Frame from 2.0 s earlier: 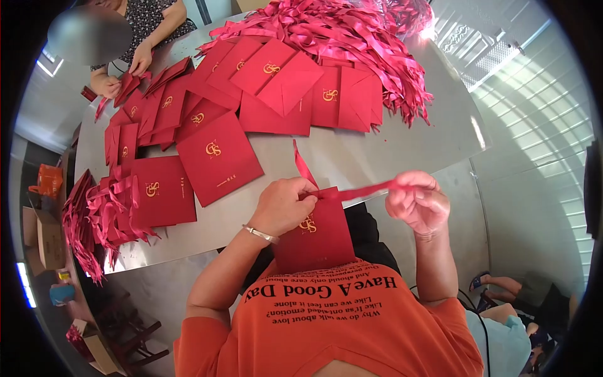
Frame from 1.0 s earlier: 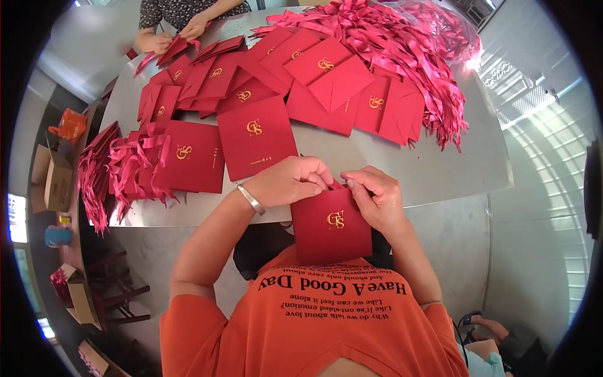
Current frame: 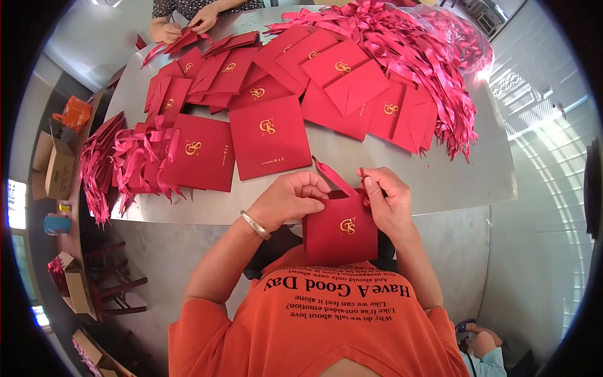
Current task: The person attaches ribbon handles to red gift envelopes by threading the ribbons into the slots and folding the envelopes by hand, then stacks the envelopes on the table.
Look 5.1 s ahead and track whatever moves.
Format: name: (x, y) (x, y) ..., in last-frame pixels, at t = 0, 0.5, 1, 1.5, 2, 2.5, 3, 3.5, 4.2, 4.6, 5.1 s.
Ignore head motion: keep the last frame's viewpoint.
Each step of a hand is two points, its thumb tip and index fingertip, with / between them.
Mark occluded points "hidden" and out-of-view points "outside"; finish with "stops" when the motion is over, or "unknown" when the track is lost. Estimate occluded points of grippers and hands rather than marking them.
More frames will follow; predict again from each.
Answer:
pink satin ribbon: (348, 189) (339, 180) (332, 177) (335, 177) (336, 177) (359, 190) (355, 228) (349, 228) (337, 202) (348, 204) (358, 206)
left hand: (319, 208)/(325, 193) (321, 203)/(323, 192) (322, 208)/(327, 192) (320, 196)/(319, 197) (319, 191)/(320, 198) (316, 191)/(319, 197) (321, 199)/(321, 196) (320, 205)/(317, 199) (311, 208)/(311, 198) (318, 211)/(313, 186) (325, 206)/(335, 178)
right hand: (367, 181)/(360, 178) (350, 198)/(346, 196) (345, 193)/(342, 191) (341, 204)/(337, 201) (336, 201)/(336, 198) (325, 206)/(327, 204) (337, 193)/(323, 186) (332, 199)/(322, 187) (371, 172)/(373, 167) (374, 203)/(375, 199) (381, 199)/(379, 209)

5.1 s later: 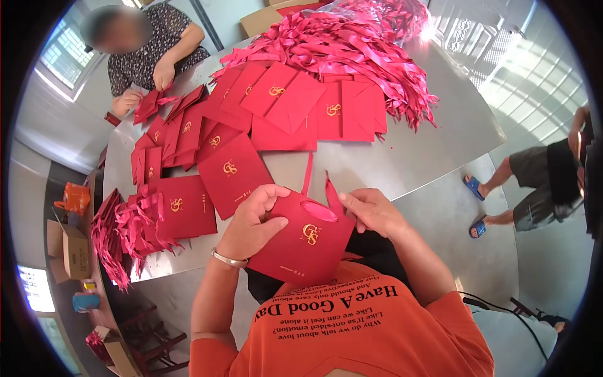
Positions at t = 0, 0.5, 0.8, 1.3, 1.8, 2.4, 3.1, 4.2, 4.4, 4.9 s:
red paper gift bag with gold logo: (301, 240) (291, 228) (293, 230) (297, 228) (293, 231) (296, 230) (291, 220) (284, 210) (284, 204) (287, 202)
pink satin ribbon: (318, 211) (316, 204) (314, 205) (312, 200) (303, 187) (312, 205) (329, 177) (339, 193) (326, 160) (326, 160)
left hand: (284, 221)/(286, 194) (279, 204)/(289, 184) (282, 207)/(294, 190) (289, 214)/(292, 189) (296, 214)/(290, 188) (305, 221)/(295, 203) (331, 245)/(325, 215) (321, 227)/(321, 198) (323, 218)/(322, 185) (332, 228)/(321, 189)
right hand: (341, 198)/(345, 207) (342, 183)/(341, 193) (352, 182)/(359, 182) (336, 197)/(340, 190) (309, 204)/(314, 204) (342, 209)/(336, 204) (337, 227)/(333, 222) (360, 183)/(359, 177) (391, 117)/(394, 107) (401, 77)/(409, 74)

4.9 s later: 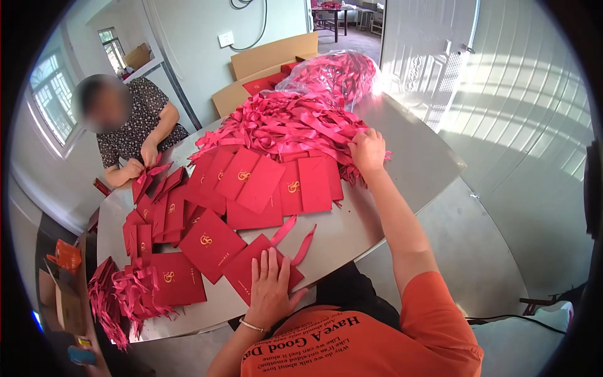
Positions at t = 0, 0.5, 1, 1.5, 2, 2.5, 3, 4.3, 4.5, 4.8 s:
red paper gift bag with gold logo: (259, 271) (251, 272) (251, 272) (251, 272) (255, 277) (254, 277) (249, 275) (260, 307) stops
pink satin ribbon: (293, 240) (293, 240) (293, 240) (293, 240) (293, 240) (293, 240) (275, 238) (234, 275) (243, 270) (248, 268)
pink satin ribbon: (351, 143) (299, 236) (305, 269) (304, 274) (336, 267) (320, 273) (291, 234) (270, 264) (266, 266) (276, 266)
left hand: (302, 289)/(287, 258) (289, 238)/(298, 235) (279, 236)/(285, 237) (304, 267)/(301, 262) (308, 284)/(292, 260) (301, 280)/(292, 264) (293, 275)/(282, 258) (232, 286)/(229, 279) (258, 287)/(255, 280) (261, 283)/(259, 273)
right hand: (349, 144)/(356, 139) (308, 255)/(304, 258) (312, 273)/(309, 272) (308, 264)/(306, 265) (334, 245)/(325, 247) (319, 257)/(314, 259) (298, 243)/(293, 230) (279, 271)/(272, 267) (274, 272)/(267, 268) (273, 270)/(269, 265)

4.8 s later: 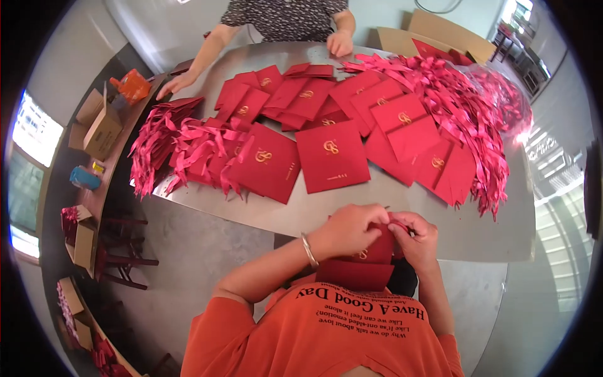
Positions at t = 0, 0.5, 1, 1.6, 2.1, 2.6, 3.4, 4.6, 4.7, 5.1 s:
red paper gift bag with gold logo: (358, 258) (368, 252) (373, 253) (359, 256) (350, 262) (340, 269) (336, 260) (363, 257) (367, 257) (387, 259)
pink satin ribbon: (375, 206) (392, 208) (398, 208) (385, 208) (365, 217) (345, 226) (352, 222) (378, 213) (386, 212) (415, 210)
pink satin ribbon: (398, 223) (398, 218) (395, 225) (391, 220) (386, 223) (386, 227) (387, 230) (391, 223) (392, 222) (409, 225)
left hand: (376, 231)/(382, 220) (372, 230)/(380, 219) (374, 234)/(381, 221) (373, 235)/(377, 221) (373, 237)/(374, 224) (348, 229)/(346, 213) (294, 205)/(275, 187) (361, 231)/(367, 218) (372, 224)/(379, 215) (386, 238)/(405, 225)
right hand: (391, 225)/(393, 218) (393, 233)/(397, 227) (395, 235)/(398, 232) (389, 237)/(393, 234) (387, 236)/(389, 233) (389, 234)/(391, 233) (388, 234)/(389, 231) (391, 230)/(392, 228) (393, 230)/(394, 227) (406, 235)/(410, 234)

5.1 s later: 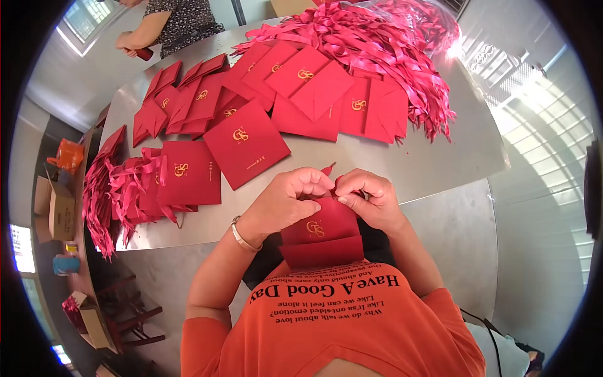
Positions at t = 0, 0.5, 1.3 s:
pink satin ribbon: (337, 186) (353, 194) (348, 180)

